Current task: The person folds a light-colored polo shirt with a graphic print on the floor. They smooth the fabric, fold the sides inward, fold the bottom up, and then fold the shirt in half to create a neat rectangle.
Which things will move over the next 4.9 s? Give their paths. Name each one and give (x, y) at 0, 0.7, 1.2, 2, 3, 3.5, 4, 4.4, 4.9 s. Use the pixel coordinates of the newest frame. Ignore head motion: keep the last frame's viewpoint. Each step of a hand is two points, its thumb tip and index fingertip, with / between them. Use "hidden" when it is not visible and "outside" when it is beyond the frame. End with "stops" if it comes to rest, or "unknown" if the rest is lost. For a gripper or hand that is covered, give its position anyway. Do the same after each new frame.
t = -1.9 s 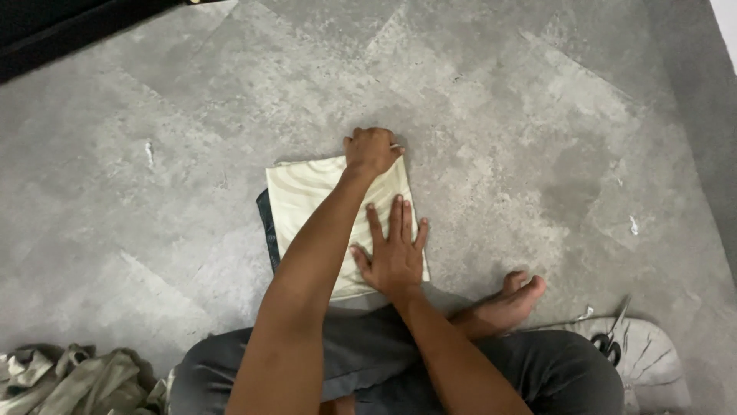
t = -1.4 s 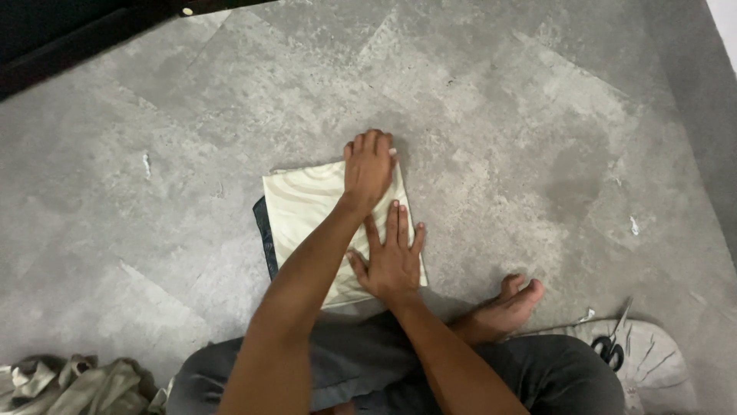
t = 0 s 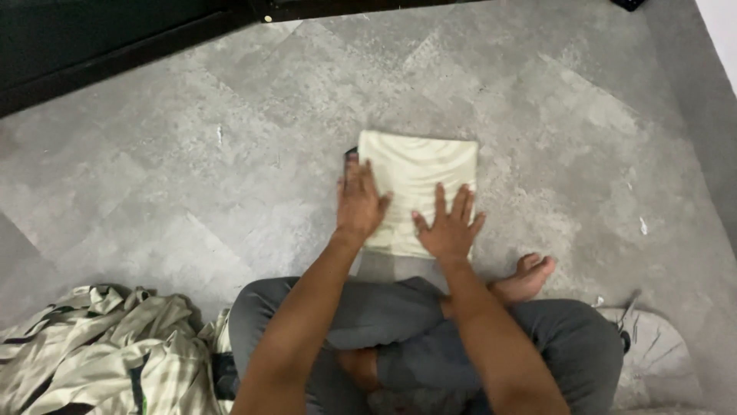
cream polo shirt with dark collar: (412, 194) (429, 199) (429, 197) (420, 193) (418, 201) (393, 230) (399, 222) (410, 214) (409, 194)
left hand: (390, 197)/(367, 162) (379, 225)/(352, 217) (380, 224)/(354, 209) (344, 214)/(357, 184) (357, 178)/(358, 174) (343, 199)/(341, 196) (359, 193)/(351, 190) (362, 204)/(353, 199) (359, 194)/(349, 186)
right hand: (416, 215)/(440, 188) (381, 258)/(378, 220) (378, 251)/(380, 216) (423, 216)/(416, 207) (456, 208)/(446, 206) (437, 221)/(425, 225) (445, 217)/(442, 207) (449, 223)/(481, 202) (451, 214)/(491, 184)

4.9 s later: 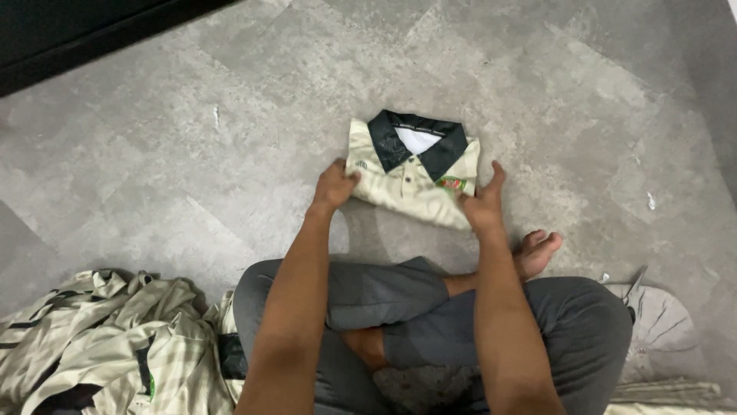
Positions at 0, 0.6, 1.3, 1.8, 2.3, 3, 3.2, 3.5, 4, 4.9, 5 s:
cream polo shirt with dark collar: (411, 173) (408, 170) (407, 189) stops
left hand: (359, 174)/(349, 167) (368, 182)/(352, 167) (356, 232)/(332, 191) (348, 180)/(326, 176) (353, 140)/(344, 141) (349, 140)/(353, 140) (347, 135)/(338, 132) (391, 159)/(368, 127) (397, 165)/(373, 131) (396, 166)/(366, 133) (394, 164)/(365, 133)
right hand: (454, 193)/(495, 162) (443, 198)/(485, 173) (452, 208)/(479, 181) (468, 183)/(477, 179) (468, 149)/(472, 148) (477, 147)/(472, 147) (471, 143)/(481, 136) (414, 155)/(430, 130) (445, 146)/(465, 127) (411, 184)/(439, 158) (410, 185)/(439, 158)

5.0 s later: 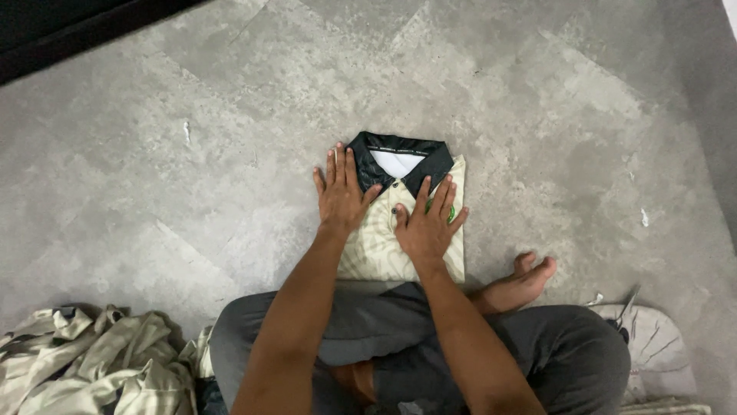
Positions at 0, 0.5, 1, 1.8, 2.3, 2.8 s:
left hand: (381, 186)/(349, 151) (410, 219)/(407, 183) (377, 179)/(375, 159) (374, 153)/(374, 153) (253, 183)/(242, 182) (338, 182)/(324, 177)
right hand: (399, 207)/(428, 179) (408, 220)/(427, 180) (389, 210)/(426, 180) (388, 208)/(425, 177) (401, 208)/(428, 180) (453, 190)/(472, 179)

